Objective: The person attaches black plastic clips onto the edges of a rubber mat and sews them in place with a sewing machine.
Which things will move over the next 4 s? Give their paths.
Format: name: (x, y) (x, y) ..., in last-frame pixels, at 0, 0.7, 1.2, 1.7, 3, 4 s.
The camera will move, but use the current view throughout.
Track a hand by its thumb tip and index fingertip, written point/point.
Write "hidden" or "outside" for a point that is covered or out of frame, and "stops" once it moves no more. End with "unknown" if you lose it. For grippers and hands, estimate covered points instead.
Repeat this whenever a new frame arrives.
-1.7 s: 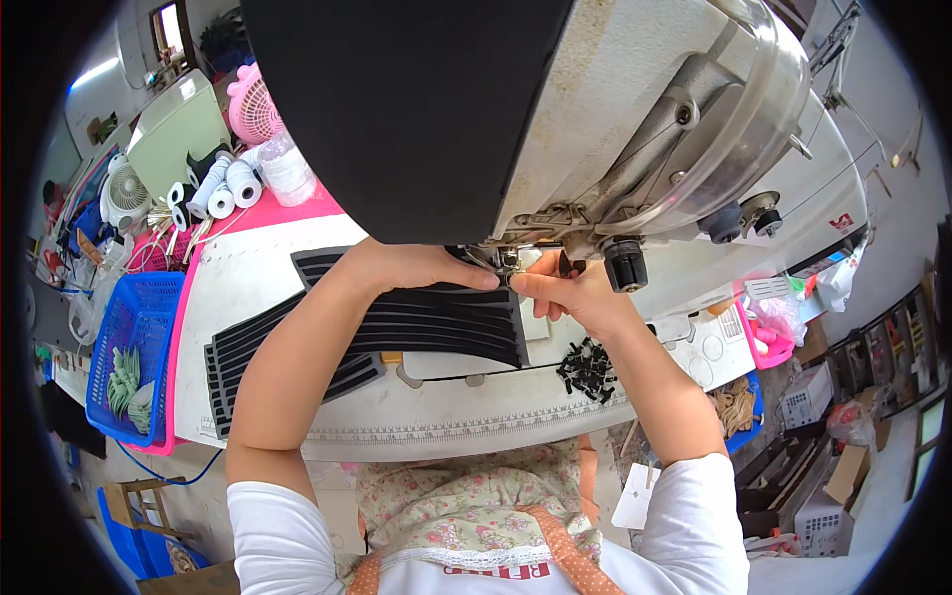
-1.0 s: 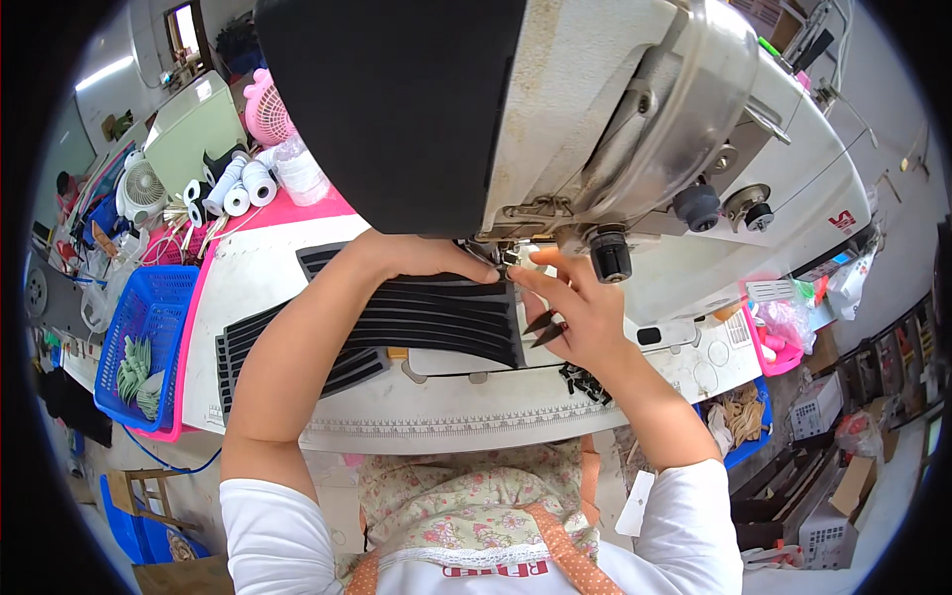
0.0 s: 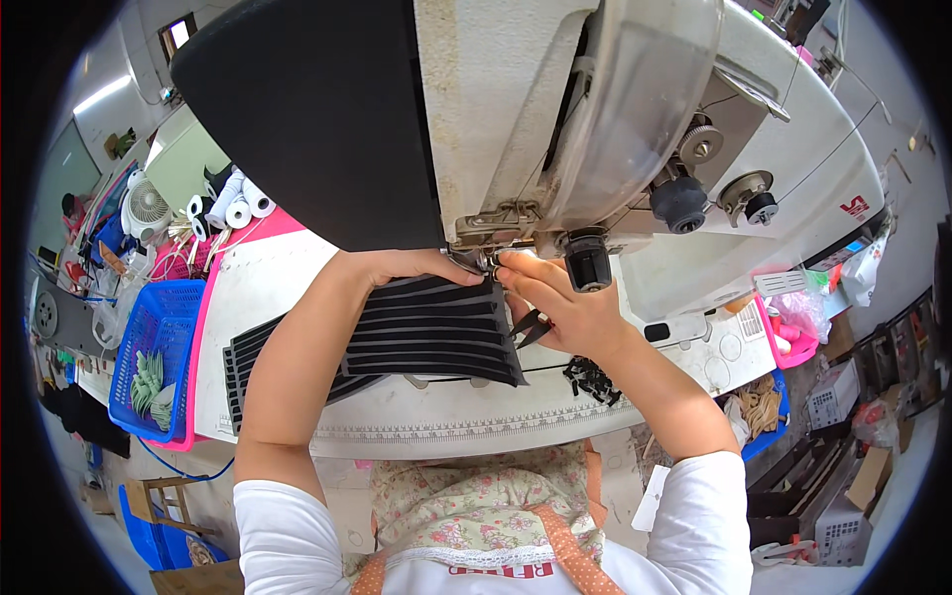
black thread snips: (531, 327) (532, 323) (533, 325) (529, 323) (535, 314) (539, 309)
right hand: (526, 290)/(514, 277) (523, 288)/(511, 272) (527, 291)/(515, 276) (525, 288)/(514, 269) (526, 285)/(514, 263) (521, 283)/(510, 256)

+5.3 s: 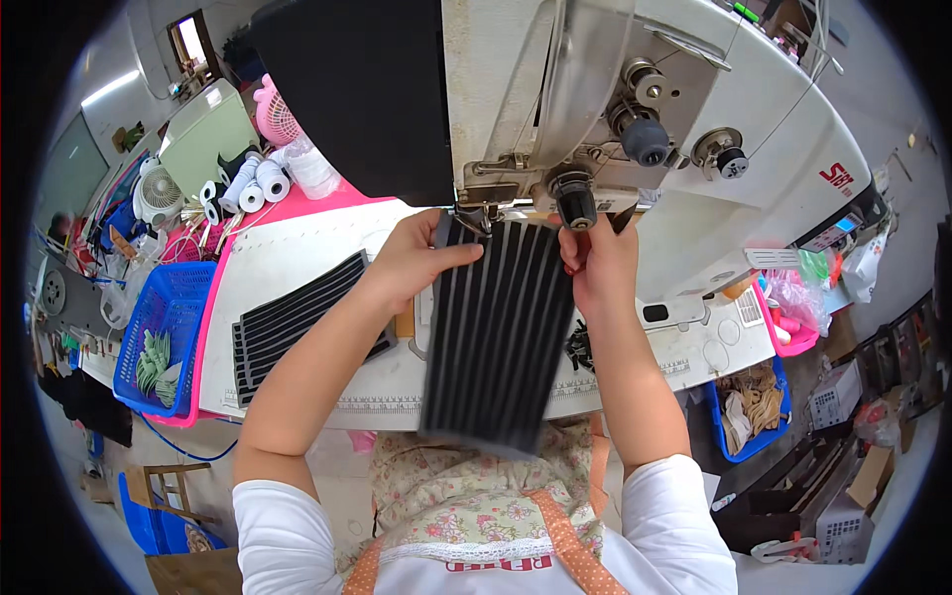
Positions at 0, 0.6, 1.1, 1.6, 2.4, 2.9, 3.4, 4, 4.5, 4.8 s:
black and gray striped mat: (497, 330) (468, 329) (533, 319) (535, 325) (529, 332) (524, 335) (521, 334) (524, 359) (530, 360) (528, 351)
black thread snips: (619, 222) (610, 250) (612, 244) (613, 238) hidden hidden (847, 259) (613, 357) (628, 356) (630, 353)
left hand: (470, 252)/(473, 237) (468, 228)/(476, 221) (471, 243)/(477, 234) (474, 243)/(478, 229) (471, 247)/(476, 231) (473, 245)/(479, 231) (492, 309)/(477, 286) (497, 351)/(491, 322) (507, 370)/(500, 332) (499, 380)/(495, 335)
right hand: (586, 209)/(576, 204) (566, 248)/(579, 231) (593, 194)/(595, 181) (572, 228)/(571, 224) (885, 195)/(876, 203) (880, 217)/(871, 213) (862, 252)/(855, 244) (579, 359)/(572, 354) (596, 356)/(594, 357) (599, 357)/(595, 352)

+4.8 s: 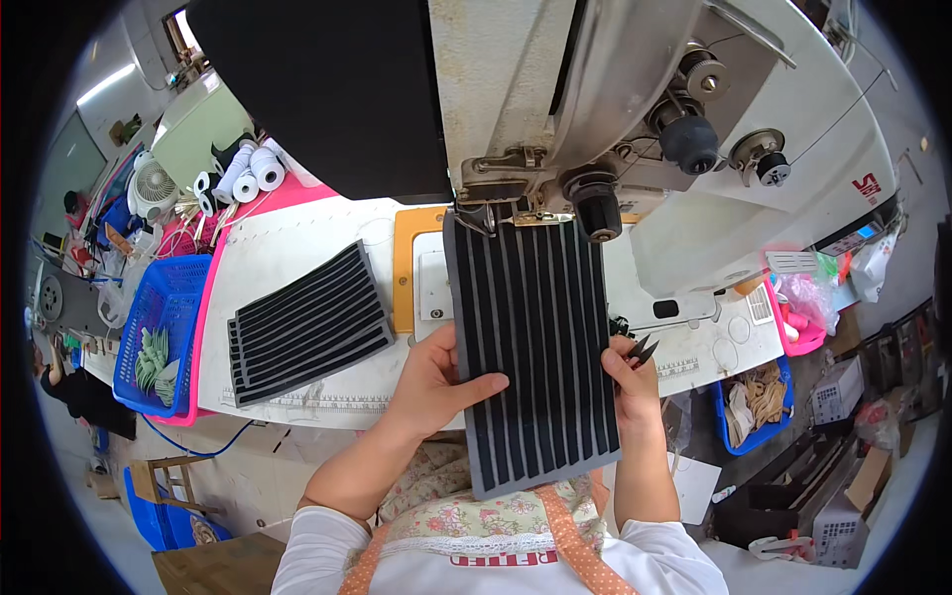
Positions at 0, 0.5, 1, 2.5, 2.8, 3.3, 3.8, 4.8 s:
black and gray striped mat: (533, 351) (532, 330) (531, 309) (525, 253) (526, 242) (531, 231) (530, 231) (406, 226)
black thread snips: (640, 353) (635, 380) (641, 354) (633, 233) (628, 218) hidden hidden (552, 360)
left hand: (501, 384)/(497, 337) (492, 412)/(490, 355) (484, 401)/(482, 340) (471, 285)/(460, 216) (470, 253)/(464, 201) (468, 228)/(471, 205) (464, 219)/(468, 204) (467, 240)/(441, 222)
right hand: (607, 356)/(603, 351) (597, 395)/(594, 375) (599, 361)/(600, 347) (594, 235)/(599, 238) (586, 212)/(594, 224) (587, 204)/(592, 216) (589, 206)/(590, 212) (523, 361)/(514, 358)

